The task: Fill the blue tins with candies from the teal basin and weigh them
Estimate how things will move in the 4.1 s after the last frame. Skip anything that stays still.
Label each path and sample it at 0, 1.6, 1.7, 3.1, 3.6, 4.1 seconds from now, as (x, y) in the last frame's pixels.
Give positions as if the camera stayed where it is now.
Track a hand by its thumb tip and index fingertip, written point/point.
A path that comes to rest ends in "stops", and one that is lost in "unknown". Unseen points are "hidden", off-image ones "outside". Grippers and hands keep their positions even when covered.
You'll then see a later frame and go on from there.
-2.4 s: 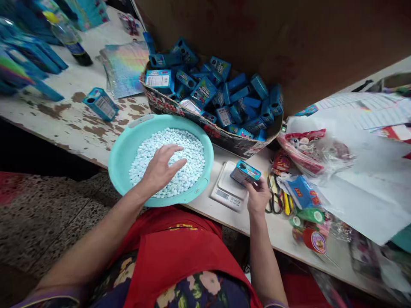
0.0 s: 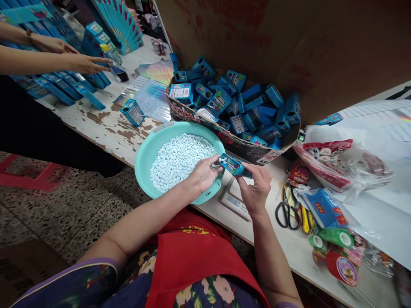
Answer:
blue candy tin: (232, 165) (133, 129) stops
white paper with handwritten notes: (382, 188) (382, 188) (382, 188) outside hidden (272, 237)
right hand: (237, 172)/(240, 164) (233, 203)/(254, 196) (232, 201)/(251, 193) outside unknown

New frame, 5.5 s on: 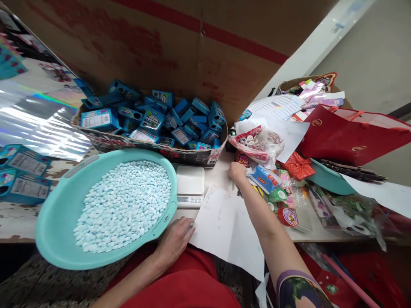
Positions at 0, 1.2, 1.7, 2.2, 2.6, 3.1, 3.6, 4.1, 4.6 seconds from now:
thin white pen: hidden (210, 234) (214, 242) (238, 259) (288, 261) (251, 215) (257, 221) (248, 218) (249, 217)
left hand: (192, 227)/(196, 224) (205, 229)/(218, 221) unknown

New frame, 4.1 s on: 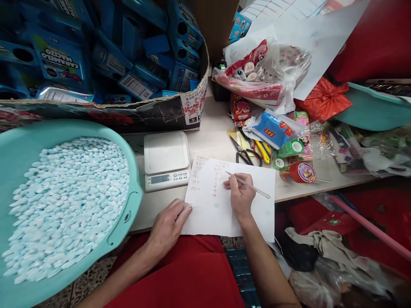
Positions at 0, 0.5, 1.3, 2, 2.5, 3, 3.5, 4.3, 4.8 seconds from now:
thin white pen: (248, 185) (250, 184) (248, 193) (246, 199) (242, 199) (243, 200) (242, 199) (244, 196) (244, 196)
left hand: (189, 208)/(188, 218) (196, 198)/(197, 206) (195, 198)/(197, 204) stops
right hand: (232, 175)/(234, 176) (234, 176)/(236, 178) (231, 188)/(230, 190) (224, 192)/(226, 192) (223, 191)/(224, 194) (224, 191)/(225, 194) (223, 192)/(225, 196) (225, 190)/(227, 193) (225, 190)/(227, 193)

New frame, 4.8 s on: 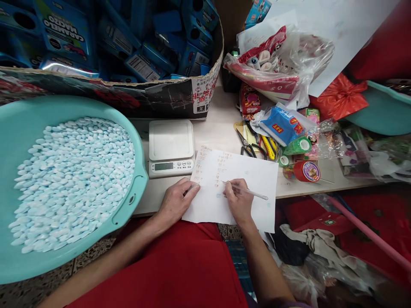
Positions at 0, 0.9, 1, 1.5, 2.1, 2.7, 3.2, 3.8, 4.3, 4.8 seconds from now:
thin white pen: (245, 190) (248, 189) (254, 189) (251, 189) (251, 188) (254, 183) (260, 187) (248, 199) (236, 198) (232, 203)
left hand: (198, 186)/(199, 192) (198, 186)/(198, 192) (198, 186)/(198, 192) (198, 186)/(198, 192) (198, 184)/(198, 192) (199, 184)/(199, 192) (192, 190)/(193, 185) (207, 196)/(205, 194) (208, 200)/(204, 201) (212, 204)/(209, 209)
right hand: (227, 182)/(229, 186) (230, 182)/(231, 186) (235, 182)/(236, 186) (232, 183)/(234, 187) (233, 181)/(235, 185) (237, 177)/(238, 179) (242, 181)/(243, 181) (225, 195)/(225, 193) (215, 199)/(215, 198) (212, 204)/(212, 203)

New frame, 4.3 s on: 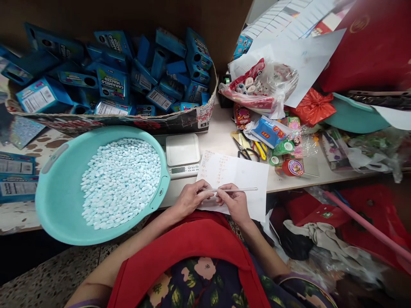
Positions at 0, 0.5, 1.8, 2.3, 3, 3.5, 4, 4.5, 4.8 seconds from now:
white paper with handwritten notes: (232, 185) (232, 185) (264, 154) (392, 23) (302, 63) stops
thin white pen: (234, 190) (231, 194) (323, 139) outside (286, 112) (247, 138) hidden hidden hidden
left hand: (213, 193)/(210, 194) (216, 195)/(214, 199) (194, 182)/(192, 172) (199, 185)/(205, 179) (205, 185)/(208, 184) (149, 187)/(155, 180) (157, 178)/(157, 177) (146, 196)/(153, 182) (138, 178)/(141, 173)
right hand: (218, 190)/(218, 191) (216, 195)/(217, 195) (304, 139)/(305, 141) outside (283, 107)/(279, 110) (243, 140)/(246, 135) (194, 92)/(197, 87) (196, 108)/(198, 100) (201, 108)/(209, 93)

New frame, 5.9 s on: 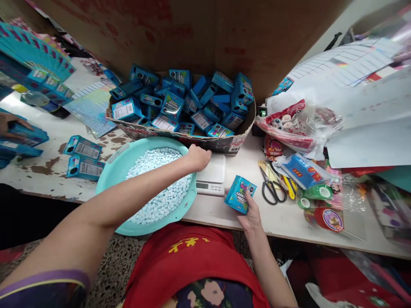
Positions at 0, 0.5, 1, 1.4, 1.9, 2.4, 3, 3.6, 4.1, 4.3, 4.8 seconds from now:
blue candy tin: (240, 194) (243, 199) (263, 210) (253, 208) (242, 195) (189, 174) (159, 188) (161, 179) (161, 182) (161, 182) (168, 178)
small white digital scale: (211, 175) (215, 179) (219, 183) stops
handful of pale blue candies: hidden hidden hidden hidden hidden (170, 186) (136, 176) (136, 172) (139, 178) (139, 177) hidden
right hand: (245, 189)/(237, 186) (250, 194)/(244, 190) (274, 204)/(268, 199) (261, 186)/(238, 190) (232, 198)/(238, 189) (182, 177)/(194, 164) (155, 192)/(154, 181) (153, 187)/(157, 176) (152, 187)/(158, 176) (153, 189)/(157, 178) (162, 185)/(169, 171)

